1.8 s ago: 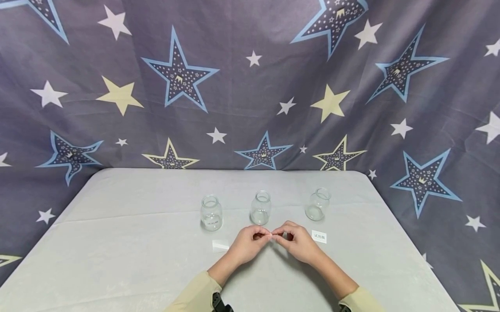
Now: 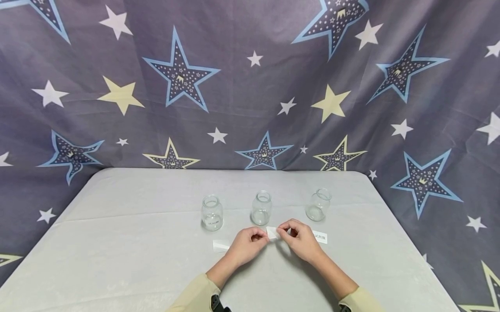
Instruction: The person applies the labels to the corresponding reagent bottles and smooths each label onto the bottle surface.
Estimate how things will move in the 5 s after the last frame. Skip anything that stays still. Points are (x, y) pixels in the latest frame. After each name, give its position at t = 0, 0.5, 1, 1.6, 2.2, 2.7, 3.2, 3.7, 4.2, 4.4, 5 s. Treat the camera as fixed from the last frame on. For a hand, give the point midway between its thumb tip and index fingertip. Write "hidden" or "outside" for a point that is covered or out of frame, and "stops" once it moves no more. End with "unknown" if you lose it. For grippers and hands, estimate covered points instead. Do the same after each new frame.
white printed adhesive label: (273, 231) (273, 231) (274, 230) (275, 229) (275, 229) (278, 227) (280, 226) (282, 225) (288, 222) (287, 223) (284, 225)
right hand: (272, 231) (274, 229) (274, 230) (275, 229) (276, 228) (279, 227) (281, 226) (283, 224) (290, 221) (290, 222) (286, 224)

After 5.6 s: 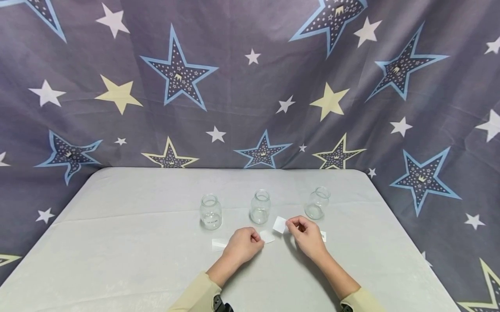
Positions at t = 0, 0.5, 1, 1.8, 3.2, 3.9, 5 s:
white printed adhesive label: (280, 224) (277, 225) (275, 225) (271, 228) (268, 228) (266, 228) (263, 219)
left hand: (255, 242) (255, 237) (260, 231) (261, 224) (256, 228) (254, 227) (251, 220)
right hand: (282, 223) (279, 224) (276, 224) (271, 226) (263, 237) (268, 228) (266, 222)

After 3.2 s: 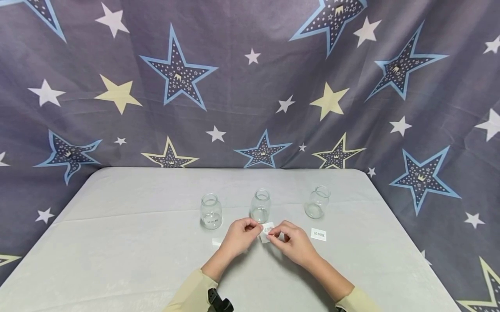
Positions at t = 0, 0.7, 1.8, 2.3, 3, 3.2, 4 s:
white printed adhesive label: (268, 228) (266, 227) (263, 219) stops
left hand: (256, 227) (254, 226) (251, 219) stops
right hand: (263, 237) (268, 228) (266, 222) (265, 219) stops

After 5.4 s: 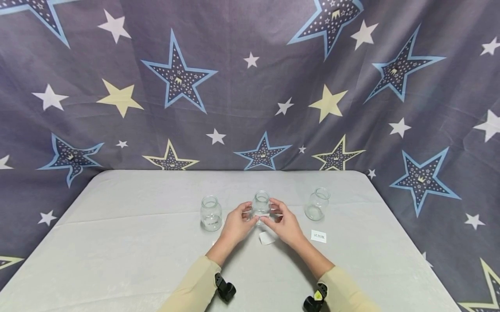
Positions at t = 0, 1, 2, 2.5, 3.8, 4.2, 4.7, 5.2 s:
left hand: (250, 209) (249, 210) (249, 207) (248, 210) (278, 230) (293, 233) (305, 234) (306, 233)
right hand: (261, 208) (263, 211) (264, 209) (263, 211) (290, 219) (304, 225) (311, 230) (314, 235)

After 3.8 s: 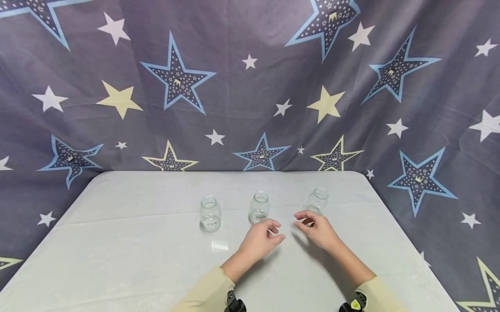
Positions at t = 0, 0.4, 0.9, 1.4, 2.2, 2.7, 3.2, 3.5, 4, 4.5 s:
white printed adhesive label: (316, 236) (316, 236) (313, 234) (315, 235) (316, 235) (317, 232) (315, 228) (313, 227) (309, 231) (307, 233)
left hand: (277, 230) (292, 233) (303, 234) (305, 233) (303, 235) (303, 236) (306, 234) (303, 233) stops
right hand: (289, 219) (303, 225) (310, 230) (313, 235) (313, 231) (315, 228) (313, 224) (310, 227) (305, 229) (303, 231)

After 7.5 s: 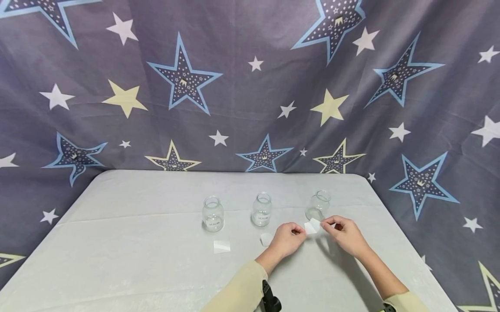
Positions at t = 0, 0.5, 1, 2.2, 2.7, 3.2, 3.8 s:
left hand: (299, 234) (300, 235) (300, 236) (299, 243) (295, 243) (294, 243) (297, 236)

